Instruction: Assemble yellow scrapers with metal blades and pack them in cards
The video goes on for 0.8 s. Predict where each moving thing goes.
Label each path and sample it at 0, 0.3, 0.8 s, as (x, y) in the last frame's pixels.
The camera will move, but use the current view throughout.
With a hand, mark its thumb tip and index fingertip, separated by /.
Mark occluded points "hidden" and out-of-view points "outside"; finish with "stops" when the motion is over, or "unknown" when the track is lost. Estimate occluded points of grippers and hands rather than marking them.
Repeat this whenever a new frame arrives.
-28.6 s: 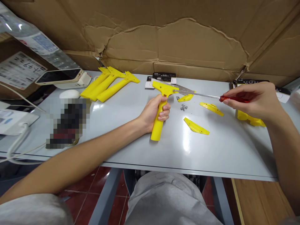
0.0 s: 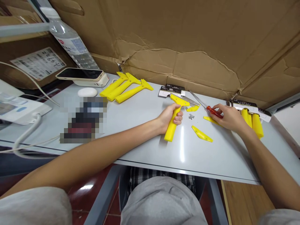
left hand: (181, 106)/(177, 110) (181, 106)/(178, 111) (179, 101)/(185, 107)
right hand: (211, 115)/(213, 111) (211, 113)/(213, 112) (203, 117)/(200, 114)

